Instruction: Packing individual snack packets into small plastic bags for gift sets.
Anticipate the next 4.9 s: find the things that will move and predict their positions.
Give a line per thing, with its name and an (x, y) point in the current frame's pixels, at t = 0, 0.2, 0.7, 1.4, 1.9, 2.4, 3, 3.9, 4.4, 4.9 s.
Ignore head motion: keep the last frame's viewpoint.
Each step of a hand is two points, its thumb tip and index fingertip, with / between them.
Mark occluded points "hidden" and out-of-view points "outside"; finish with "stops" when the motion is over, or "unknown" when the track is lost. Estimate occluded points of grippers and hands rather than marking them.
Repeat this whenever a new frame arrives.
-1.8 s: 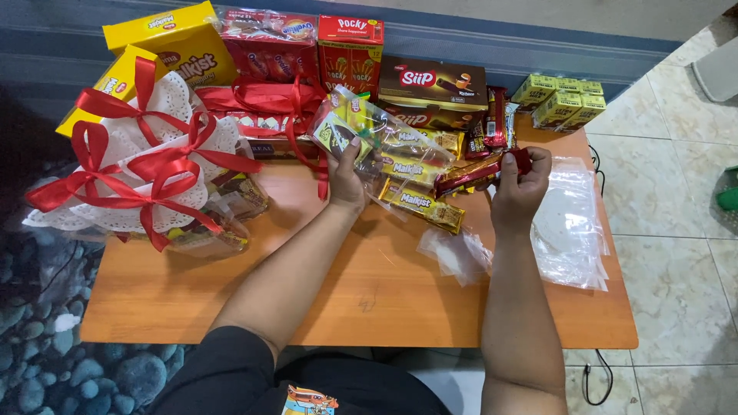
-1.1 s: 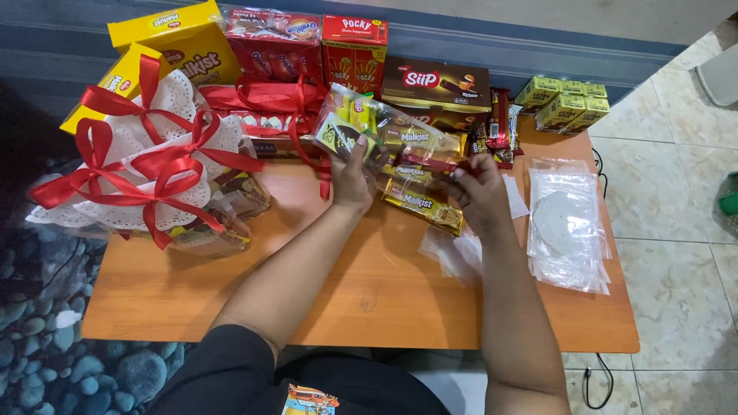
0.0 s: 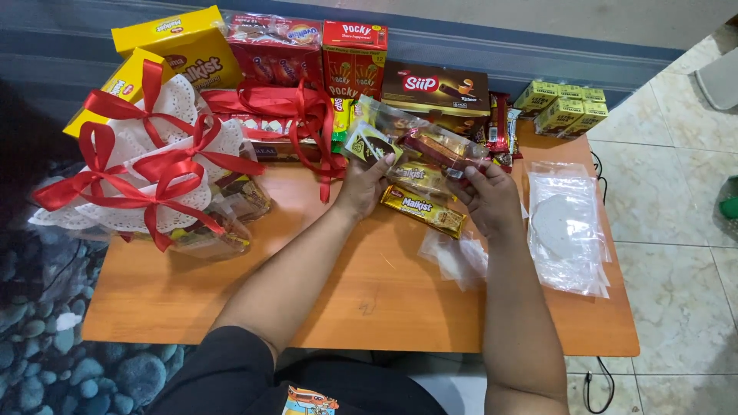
clear plastic gift bag with milk carton: (409, 144) (414, 146) (430, 163) (425, 171) (426, 184) (428, 176) (430, 167) (426, 165) (427, 172) (422, 173)
dark red snack bar: (436, 152) (431, 154) (441, 162) (427, 168) (426, 182) (430, 175) (427, 165) (423, 161) (420, 165) (415, 162)
left hand: (398, 154)/(384, 140) (397, 156)/(394, 147) (389, 153)/(382, 130) (396, 162)/(389, 150) (402, 183)/(395, 159) (392, 164)/(376, 146) (386, 157)/(381, 139) (388, 160)/(371, 140) (399, 178)/(383, 147) (397, 161)/(384, 140)
right hand: (468, 169)/(470, 162) (490, 167)/(459, 156) (477, 177)/(476, 158) (463, 179)/(468, 166) (467, 197)/(457, 172) (459, 201)/(453, 164) (462, 194)/(458, 157) (466, 174)/(463, 173) (455, 207)/(449, 175) (446, 211)/(439, 176)

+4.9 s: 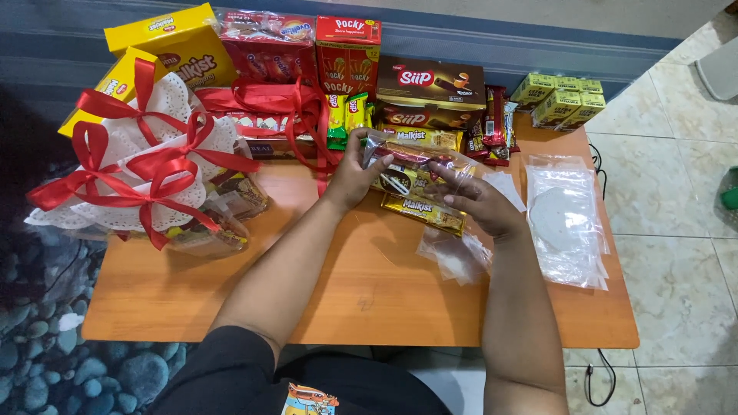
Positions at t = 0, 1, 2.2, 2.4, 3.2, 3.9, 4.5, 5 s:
clear plastic gift bag with milk carton: (417, 167) (400, 136) (403, 129) (403, 127) (403, 130) (402, 134) (405, 139) (409, 146)
dark red snack bar: (411, 156) (383, 123) (383, 126) (385, 125) (387, 126) (389, 131) (392, 136) (398, 137)
yellow Malkist cracker packet: hidden (422, 183) (505, 134) (498, 136) (494, 144) (481, 148) (479, 152) (485, 149)
left hand: (392, 155)/(379, 134) (361, 135)/(339, 125) (349, 132)/(336, 126) (350, 132)/(337, 125) (357, 132)/(341, 125) (362, 134)/(344, 125) (364, 137)/(346, 128) (370, 140)/(351, 130)
right hand: (442, 205)/(435, 170) (443, 194)/(449, 176) (499, 164)/(526, 165) (496, 160)/(530, 164) (509, 150)/(523, 165) (503, 161)/(536, 135) (526, 154)/(520, 144) (531, 155)/(521, 149)

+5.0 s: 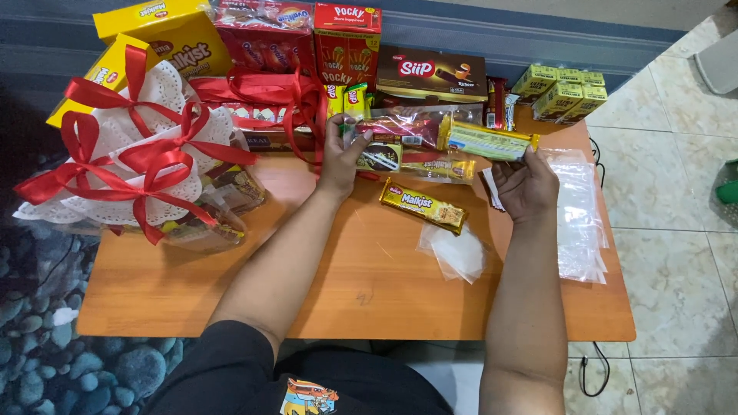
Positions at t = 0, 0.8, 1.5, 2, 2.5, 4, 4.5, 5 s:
clear plastic gift bag with milk carton: (409, 138) (414, 150) (423, 151) (427, 155) (424, 154) (420, 148) (419, 151) (423, 146)
dark red snack bar: (398, 129) (394, 134) (404, 135) (415, 141) (414, 139) (413, 138) (412, 140) (416, 136)
yellow Malkist cracker packet: (487, 142) (460, 151) (453, 160) (439, 172) (439, 171) (420, 167) stops
left hand: (370, 131)/(351, 121) (378, 141)/(361, 124) (381, 144)/(371, 112) (381, 145)/(375, 115) (381, 143)/(376, 112) (386, 144)/(367, 111) (384, 146)/(364, 114) (380, 141)/(363, 109)
right hand: (532, 148)/(522, 142) (507, 155)/(501, 147) (489, 164)/(478, 144) (476, 181)/(470, 163) (472, 172)/(466, 164) (440, 176)/(444, 160) (435, 178)/(438, 161) (448, 169)/(444, 160)

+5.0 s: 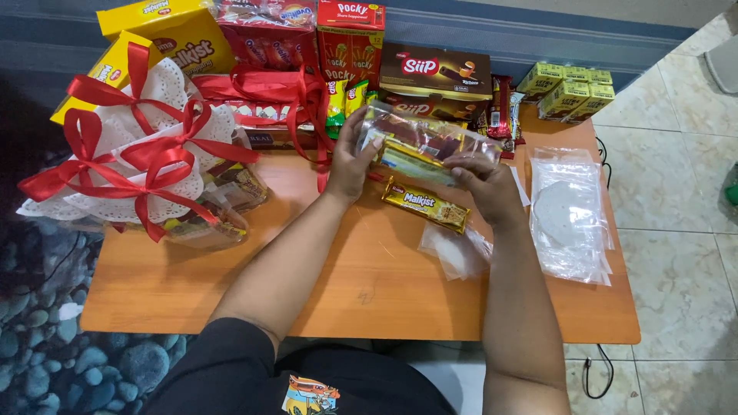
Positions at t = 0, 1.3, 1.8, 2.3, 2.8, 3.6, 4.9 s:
clear plastic gift bag with milk carton: (427, 145) (415, 143) (413, 139) (412, 139) (419, 139) (423, 144) (472, 133)
dark red snack bar: (420, 135) (411, 131) (407, 126) (406, 127) (411, 126) (416, 131) hidden
yellow Malkist cracker packet: (420, 163) (411, 154) (410, 152) (409, 151) (408, 151) (409, 155) (466, 123)
left hand: (383, 140)/(366, 107) (375, 138)/(353, 126) (373, 137)/(350, 126) (370, 135)/(351, 123) (376, 135)/(349, 119) (375, 138)/(360, 121) (428, 189)/(444, 176)
right hand: (451, 169)/(447, 159) (441, 170)/(447, 149) (444, 166)/(461, 149) (446, 168)/(452, 156) (441, 167)/(451, 152) (441, 169)/(448, 154) (465, 160)/(471, 137)

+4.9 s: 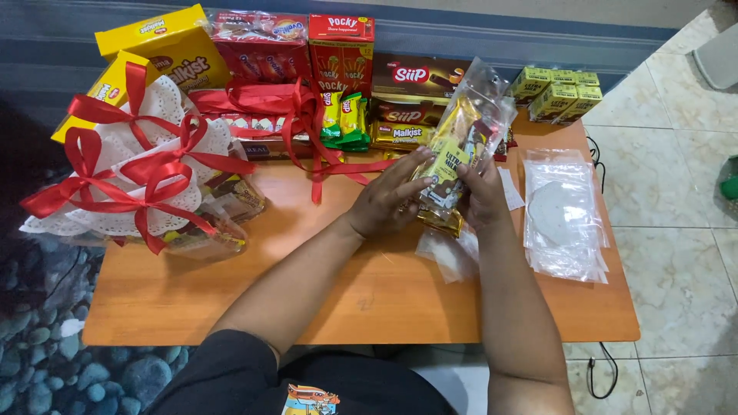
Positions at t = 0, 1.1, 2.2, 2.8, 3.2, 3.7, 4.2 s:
clear plastic gift bag with milk carton: (464, 138) (429, 177) (413, 210) (412, 209) (385, 155) (319, 123) (339, 130)
dark red snack bar: hidden (441, 193) hidden hidden (389, 181) (330, 157) (342, 168)
yellow Malkist cracker packet: (457, 129) (434, 161) (422, 198) (419, 198) (381, 137) (320, 106) (335, 109)
left hand: (422, 195)/(437, 181) (400, 213)/(415, 192) (392, 212)/(399, 208) (386, 218)/(400, 204) (349, 178)/(387, 161) (338, 170)/(372, 156) (344, 172)/(372, 162)
right hand: (458, 165)/(463, 142) (479, 162)/(494, 144) (437, 229)/(426, 220) (431, 223)/(416, 216) (504, 152)/(497, 144) (375, 142)/(377, 138) (364, 138)/(369, 135)

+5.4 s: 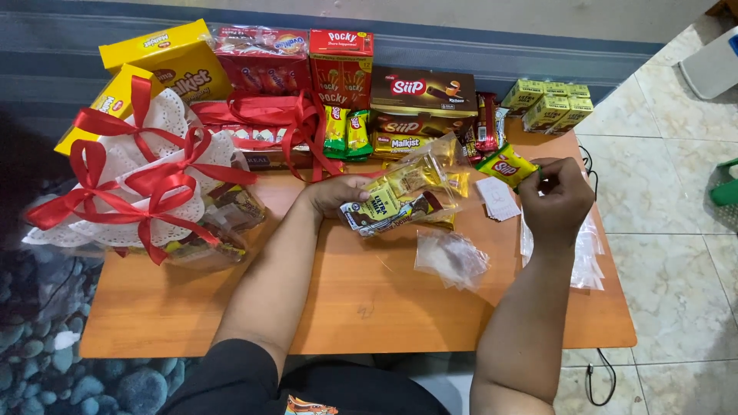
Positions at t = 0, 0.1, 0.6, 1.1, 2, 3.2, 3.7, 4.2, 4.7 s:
clear plastic gift bag with milk carton: (406, 189) (406, 188) (407, 189) (407, 191) (405, 198) (407, 205) stops
dark red snack bar: (404, 214) (404, 213) (407, 213) (407, 213) (403, 222) (402, 230) stops
yellow Malkist cracker packet: (415, 175) (416, 174) (416, 176) (412, 179) (410, 185) (408, 193) stops
small yellow-green Siip packet: (507, 166) (498, 171) (483, 173) (458, 182) (453, 189) (444, 197) (444, 203) (444, 205) (441, 200)
right hand: (537, 174)/(541, 179) (528, 175)/(530, 179) (515, 181)/(512, 170) (490, 175)/(483, 168) (478, 185)/(477, 182) (457, 205)/(462, 194) (460, 212)/(462, 198) (453, 224)/(459, 209) (454, 212)/(455, 200)

